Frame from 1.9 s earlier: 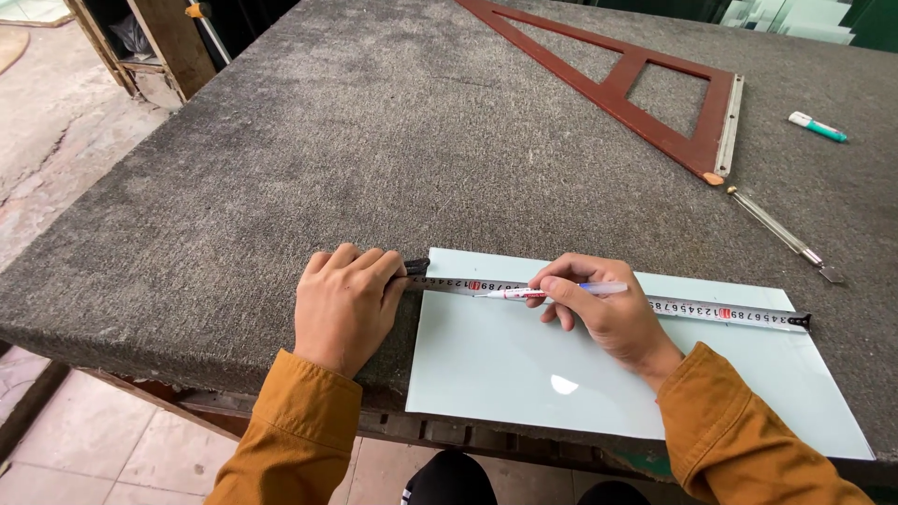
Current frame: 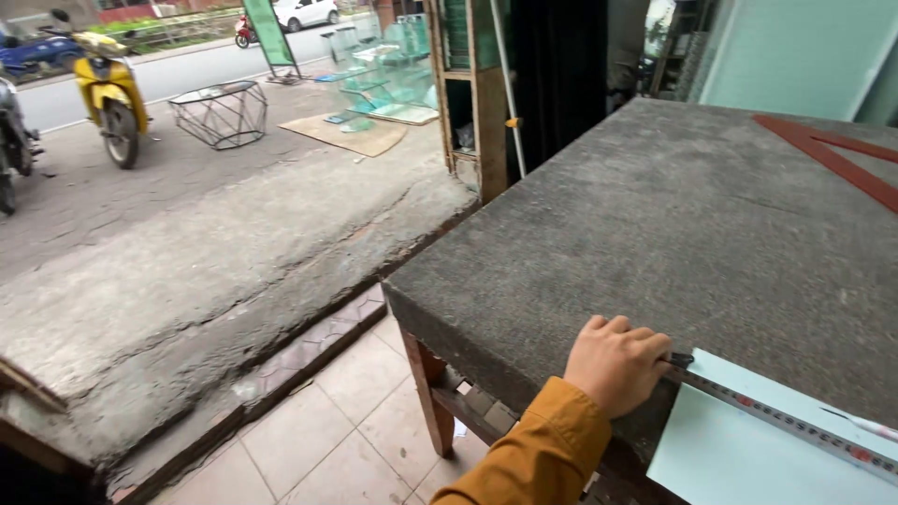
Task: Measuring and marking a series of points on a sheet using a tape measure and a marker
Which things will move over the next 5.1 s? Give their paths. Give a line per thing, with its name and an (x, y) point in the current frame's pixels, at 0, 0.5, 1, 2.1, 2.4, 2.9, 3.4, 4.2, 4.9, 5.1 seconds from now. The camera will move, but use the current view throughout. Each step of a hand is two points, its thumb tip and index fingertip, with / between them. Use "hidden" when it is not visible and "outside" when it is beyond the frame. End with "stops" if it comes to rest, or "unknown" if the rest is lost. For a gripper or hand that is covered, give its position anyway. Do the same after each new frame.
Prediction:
black and orange tape measure: (744, 401) (807, 428) outside outside outside outside outside outside (888, 495) (888, 495)
left hand: (669, 366)/(655, 358) (671, 361)/(657, 358) (660, 355)/(652, 359) (664, 380)/(658, 380) (666, 382)/(655, 380) (666, 372)/(657, 374) (668, 373)/(660, 376) (665, 375)/(656, 378) (664, 373)/(648, 379) (663, 373)/(649, 380)

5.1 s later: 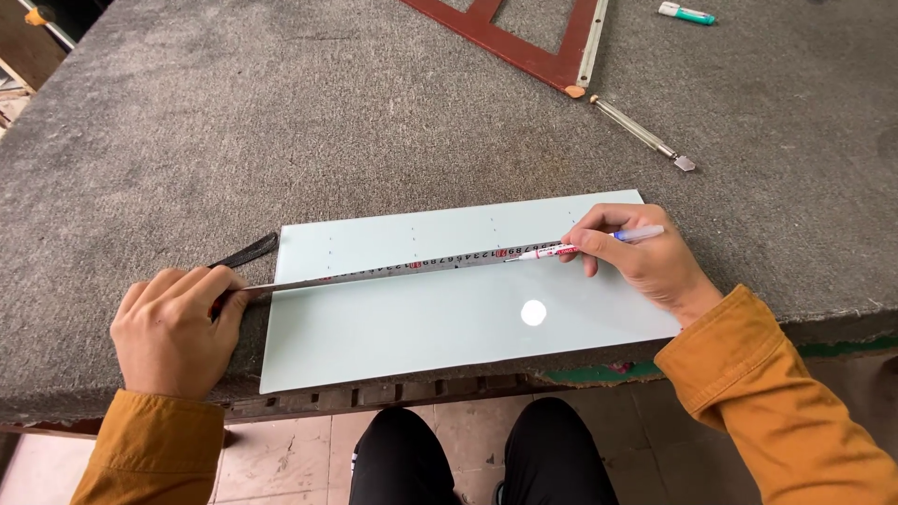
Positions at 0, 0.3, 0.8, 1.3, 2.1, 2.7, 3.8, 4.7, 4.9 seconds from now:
black and orange tape measure: (438, 261) (438, 261) (438, 261) (437, 261) (418, 262) (412, 264) (411, 265) (326, 275) (329, 271)
white marker pen with red label: (586, 244) (585, 244) (583, 245) (583, 246) (502, 251) (492, 254) (492, 253) (391, 263) (396, 262)
right hand: (572, 235)/(569, 250) (571, 236)/(568, 251) (568, 236)/(568, 253) (568, 236)/(567, 253) (493, 244)/(486, 246) (483, 248)/(479, 252) (483, 248)/(479, 249) (384, 258)/(384, 259) (388, 259)/(386, 260)

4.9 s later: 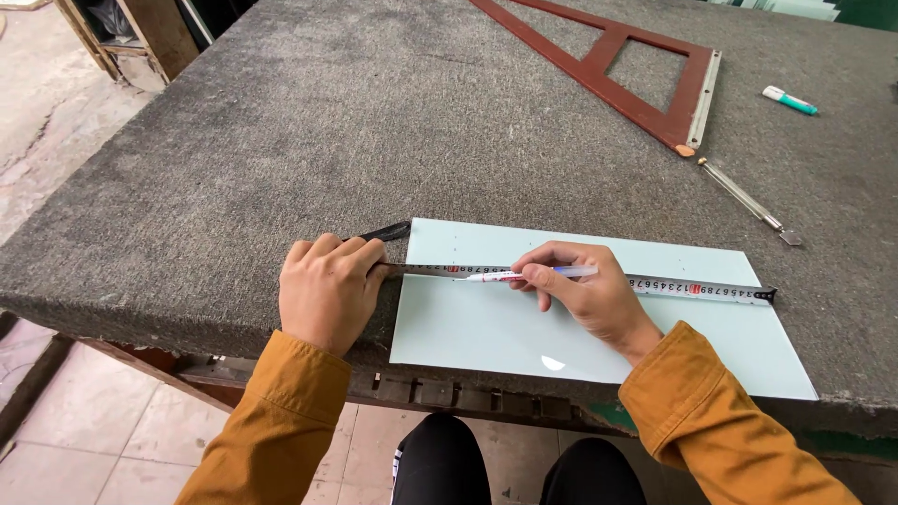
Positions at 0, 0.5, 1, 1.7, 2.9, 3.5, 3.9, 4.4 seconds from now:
black and orange tape measure: (449, 269) (448, 270) (446, 269) (526, 276) (489, 290) (496, 289) stops
white marker pen with red label: (528, 274) (524, 273) (524, 272) (686, 259) (778, 298) stops
left hand: (381, 270)/(373, 266) (382, 270)/(375, 265) (382, 270)/(374, 264) (383, 260)/(369, 273) (337, 265)/(339, 271) (347, 266)/(348, 272) (353, 265)/(353, 271) (354, 265)/(355, 272)
right hand: (523, 269)/(516, 270) (520, 268)/(514, 268) (522, 267)/(515, 268) (696, 248)/(678, 257) (777, 283)/(764, 298) stops

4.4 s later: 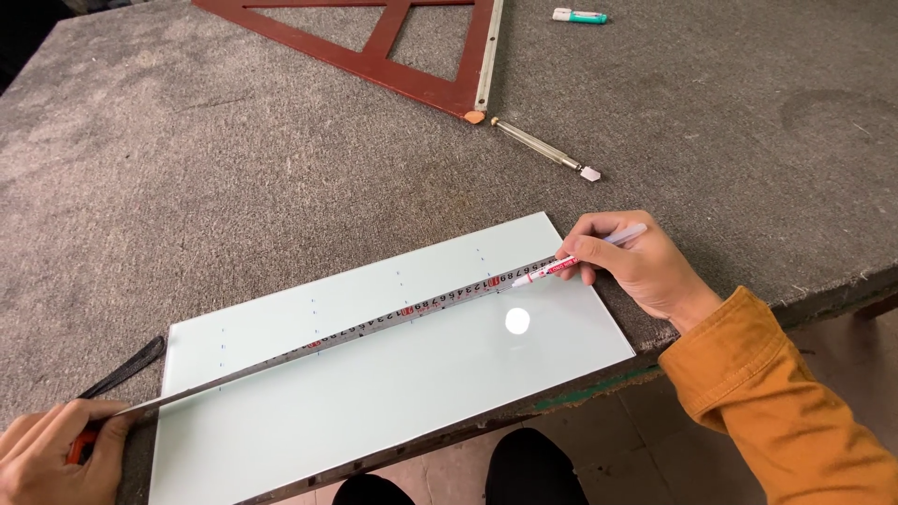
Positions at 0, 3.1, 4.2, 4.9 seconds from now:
black and orange tape measure: (342, 335) (371, 299) (331, 362) (350, 340)
white marker pen with red label: (575, 258) (564, 197) (577, 254) (604, 252)
right hand: (565, 243)/(563, 263) (561, 234)/(561, 234) (559, 283)/(564, 283) (601, 230)/(579, 256)

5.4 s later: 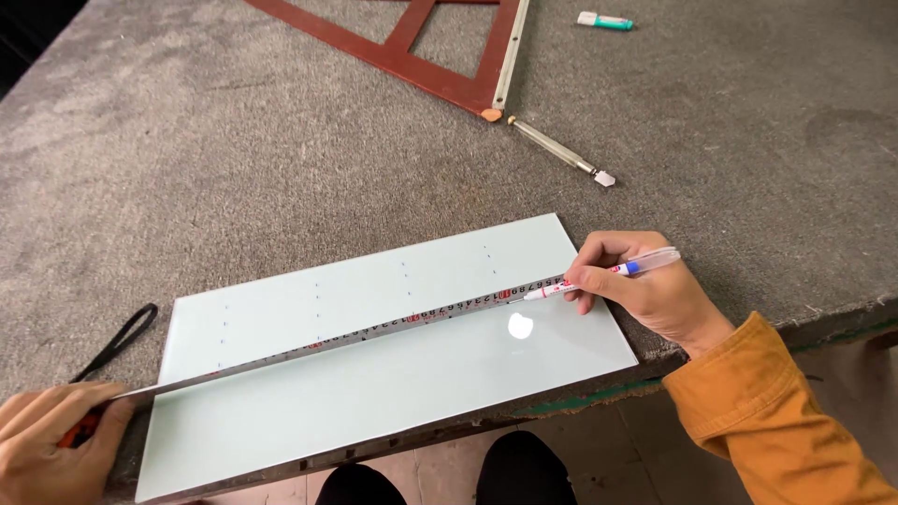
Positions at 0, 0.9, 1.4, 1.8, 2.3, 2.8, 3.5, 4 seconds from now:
white marker pen with red label: (596, 276) (599, 279) (597, 279) (596, 279) (599, 278) (613, 265) (511, 308) (509, 305)
right hand: (570, 275)/(574, 284) (570, 276)/(574, 288) (569, 277)/(573, 287) (570, 277)/(572, 287) (572, 275)/(575, 286) (592, 259)/(595, 265) (501, 304)/(494, 315) (497, 304)/(490, 309)

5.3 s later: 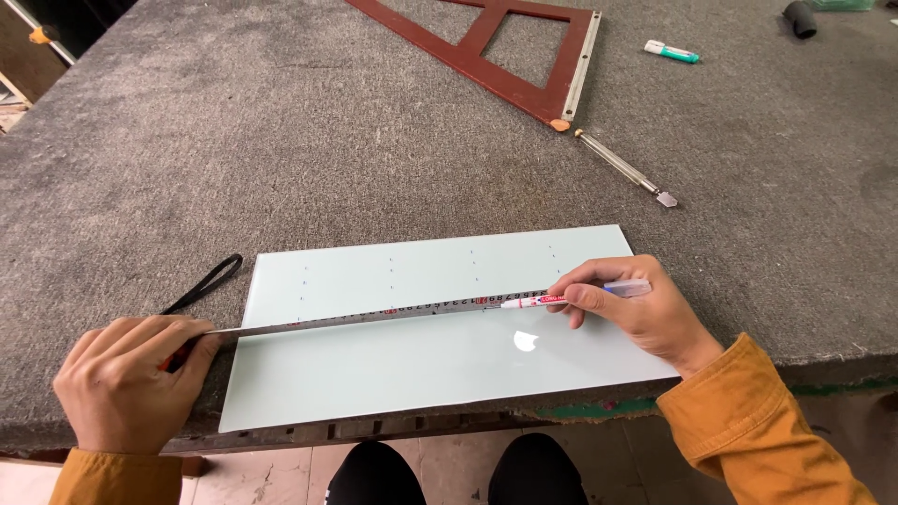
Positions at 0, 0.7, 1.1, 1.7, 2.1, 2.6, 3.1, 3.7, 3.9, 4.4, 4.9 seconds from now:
black and orange tape measure: (420, 309) (414, 310) (398, 309) (394, 311) (389, 311) (387, 311) (384, 312) (389, 311) (378, 308) (303, 318) (299, 318)
white marker pen with red label: (571, 296) (527, 301) (480, 306) (475, 309) (473, 308) (474, 309) (474, 310) (479, 302) (469, 299) (372, 315) (379, 314)
left hand: (210, 317)/(207, 334) (224, 327)/(212, 334) (220, 334)/(215, 331) (221, 333)/(217, 329) (221, 333)/(216, 330) (221, 330)/(216, 330) (219, 330)/(214, 331) (222, 331)/(218, 329) (223, 330)/(219, 328) (229, 328)/(223, 327) (230, 327)/(225, 327)
right hand: (563, 293)/(551, 297) (522, 297)/(512, 298) (475, 304)/(468, 304) (468, 306)/(462, 306) (469, 307)/(462, 306) (468, 308)/(463, 305) (469, 308)/(462, 306) (475, 298)/(468, 299) (464, 296)/(457, 295) (364, 314)/(361, 311) (373, 311)/(371, 310)

